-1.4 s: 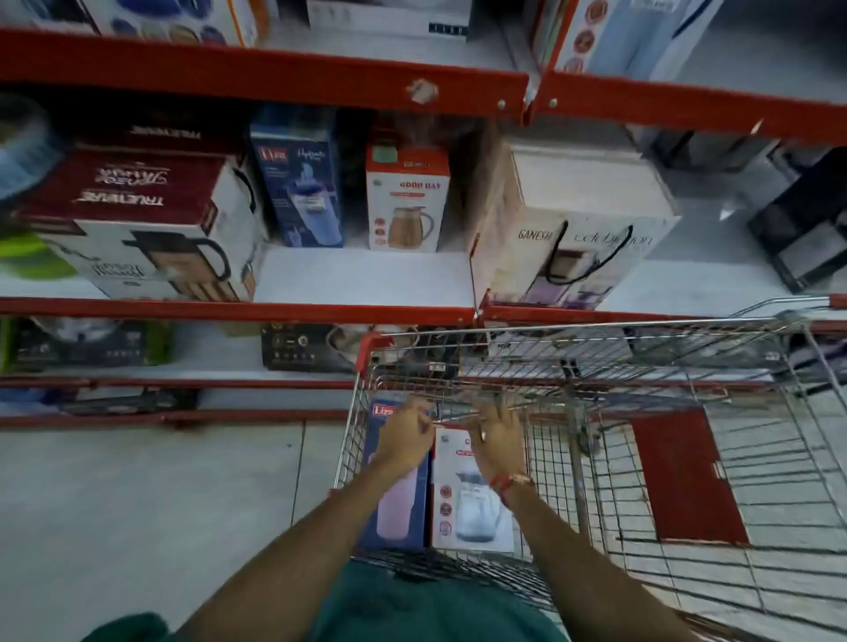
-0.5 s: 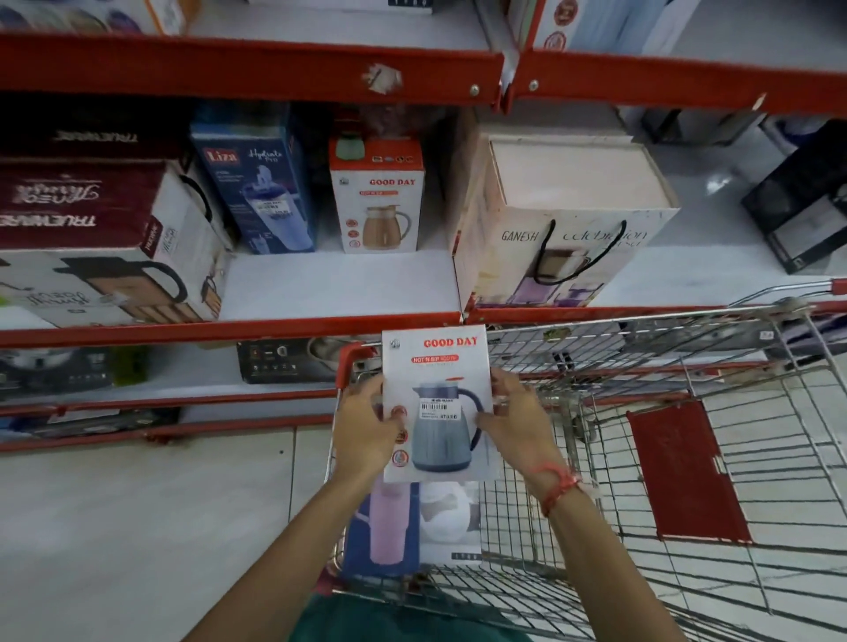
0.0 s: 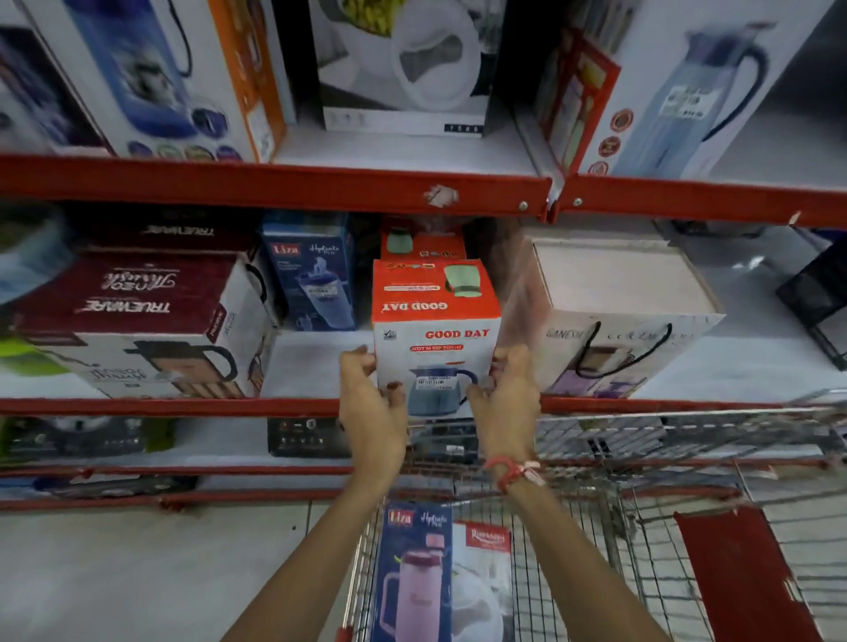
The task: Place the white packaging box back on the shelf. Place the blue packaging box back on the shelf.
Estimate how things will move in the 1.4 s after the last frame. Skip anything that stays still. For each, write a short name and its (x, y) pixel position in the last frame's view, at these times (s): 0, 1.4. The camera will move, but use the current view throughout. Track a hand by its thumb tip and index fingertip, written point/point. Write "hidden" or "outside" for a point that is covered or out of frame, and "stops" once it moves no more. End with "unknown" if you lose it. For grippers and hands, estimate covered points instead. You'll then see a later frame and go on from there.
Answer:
white and orange Good Day jug box: (435, 344) (428, 325)
left hand: (398, 384)/(377, 362) (388, 589)/(390, 572)
right hand: (472, 387)/(496, 363) (440, 561)/(437, 549)

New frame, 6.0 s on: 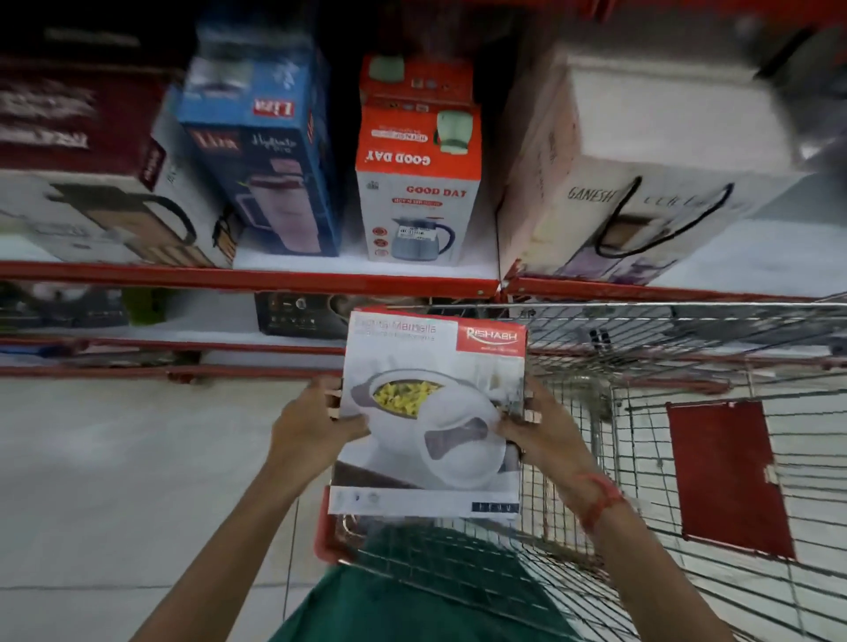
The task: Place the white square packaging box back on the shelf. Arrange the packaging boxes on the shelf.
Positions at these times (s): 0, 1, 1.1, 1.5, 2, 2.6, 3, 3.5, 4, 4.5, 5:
white and orange Good Day jug box: (417, 188) (417, 188) (417, 188) (417, 188) (417, 188) (417, 188) (417, 188) (412, 184) (403, 198) stops
blue Liza tumbler box: (262, 156) (262, 156) (262, 156) (262, 156) (262, 156) (226, 181) (222, 181) (214, 175) stops
white square Rishabh casserole box: (430, 413) hidden outside outside outside outside outside outside outside outside outside
left hand: (383, 415)/(354, 387) outside outside outside (172, 93)/(157, 67) (177, 193)/(139, 126) (173, 180)/(131, 131) (364, 197)/(350, 160) (358, 230)/(365, 197) outside outside

